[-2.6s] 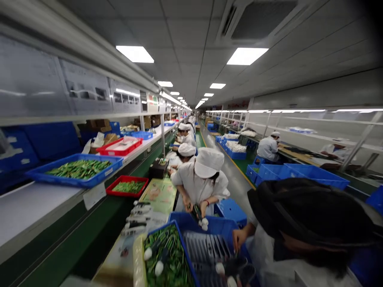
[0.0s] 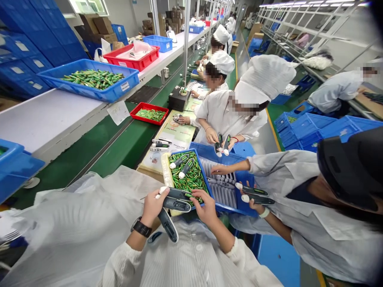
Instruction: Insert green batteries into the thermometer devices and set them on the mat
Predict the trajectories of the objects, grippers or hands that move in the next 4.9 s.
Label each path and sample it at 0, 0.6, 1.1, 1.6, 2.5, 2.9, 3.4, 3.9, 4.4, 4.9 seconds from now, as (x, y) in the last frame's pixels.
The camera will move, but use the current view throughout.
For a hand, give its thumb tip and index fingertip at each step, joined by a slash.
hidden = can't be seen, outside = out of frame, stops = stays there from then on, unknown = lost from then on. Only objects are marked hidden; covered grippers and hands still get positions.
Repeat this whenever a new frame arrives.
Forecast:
bunch of grey and white thermometers: (171, 207) (172, 210) (169, 209) (171, 212) (165, 216) (165, 216) (165, 220) (165, 223) (160, 208) (161, 206)
green battery: hidden hidden (198, 197) (187, 196) hidden hidden hidden hidden hidden hidden
left hand: (168, 189)/(168, 194) (168, 191)/(169, 195) (165, 191)/(166, 196) (167, 192)/(168, 196) (163, 198)/(163, 202) (163, 197)/(164, 202) (168, 200)/(166, 207) (171, 204)/(171, 213) (155, 195)/(156, 197) (155, 191)/(155, 194)
right hand: (194, 198)/(193, 197) (194, 200)/(191, 199) (196, 200)/(199, 199) (192, 202)/(190, 201) (188, 196)/(188, 191) (188, 193)/(187, 192) (183, 211)/(181, 208) (184, 232)/(177, 219) (190, 186)/(190, 182) (190, 188)/(189, 187)

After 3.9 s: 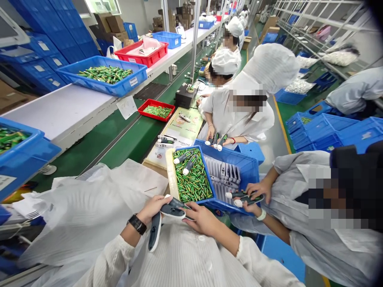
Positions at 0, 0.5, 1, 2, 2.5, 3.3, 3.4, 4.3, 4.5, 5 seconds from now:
bunch of grey and white thermometers: (167, 214) (163, 200) (164, 198) (171, 198) (171, 198) (161, 204) (161, 205) (165, 210) (165, 211) (164, 206)
left hand: (173, 196)/(173, 205) (159, 187)/(159, 189) (159, 183)/(158, 186) (165, 182)/(165, 185) (167, 183)/(165, 187) (155, 191)/(154, 194) (155, 192)/(155, 194) (165, 191)/(164, 197) (166, 191)/(165, 198) (159, 191)/(159, 195)
right hand: (185, 223)/(178, 211) (193, 181)/(193, 178) (192, 183)/(192, 182) (184, 199)/(184, 198) (181, 197)/(185, 197) (189, 198)/(187, 196) (190, 198)/(189, 194) (175, 209)/(172, 206) (173, 220)/(169, 209) (197, 200)/(196, 199)

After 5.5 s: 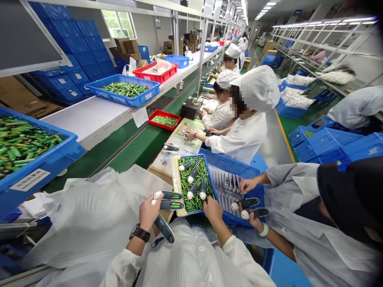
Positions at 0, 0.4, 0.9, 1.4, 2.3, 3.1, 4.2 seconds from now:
bunch of grey and white thermometers: (167, 208) (171, 201) (169, 198) (169, 206) (170, 212) (174, 211) (180, 214)
green battery: hidden (182, 218) (178, 207) (178, 212) hidden hidden hidden
left hand: (161, 195)/(160, 200) (164, 187)/(164, 191) (159, 186)/(160, 189) (162, 193)/(160, 197) (162, 199)/(161, 203) (166, 198)/(165, 201) (174, 199)/(174, 202)
right hand: (206, 200)/(208, 203) (187, 225)/(186, 223) (181, 214)/(179, 212) (181, 215)/(181, 216) (190, 211)/(190, 212) (204, 204)/(202, 203) (186, 235)/(178, 227)

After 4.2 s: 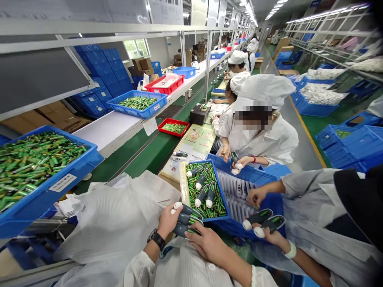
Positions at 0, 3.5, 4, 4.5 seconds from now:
bunch of grey and white thermometers: (187, 222) (190, 142) (191, 135) (189, 137)
left hand: (181, 206)/(181, 209) (187, 150)/(192, 141) (191, 141)/(193, 134) (198, 170)/(195, 168)

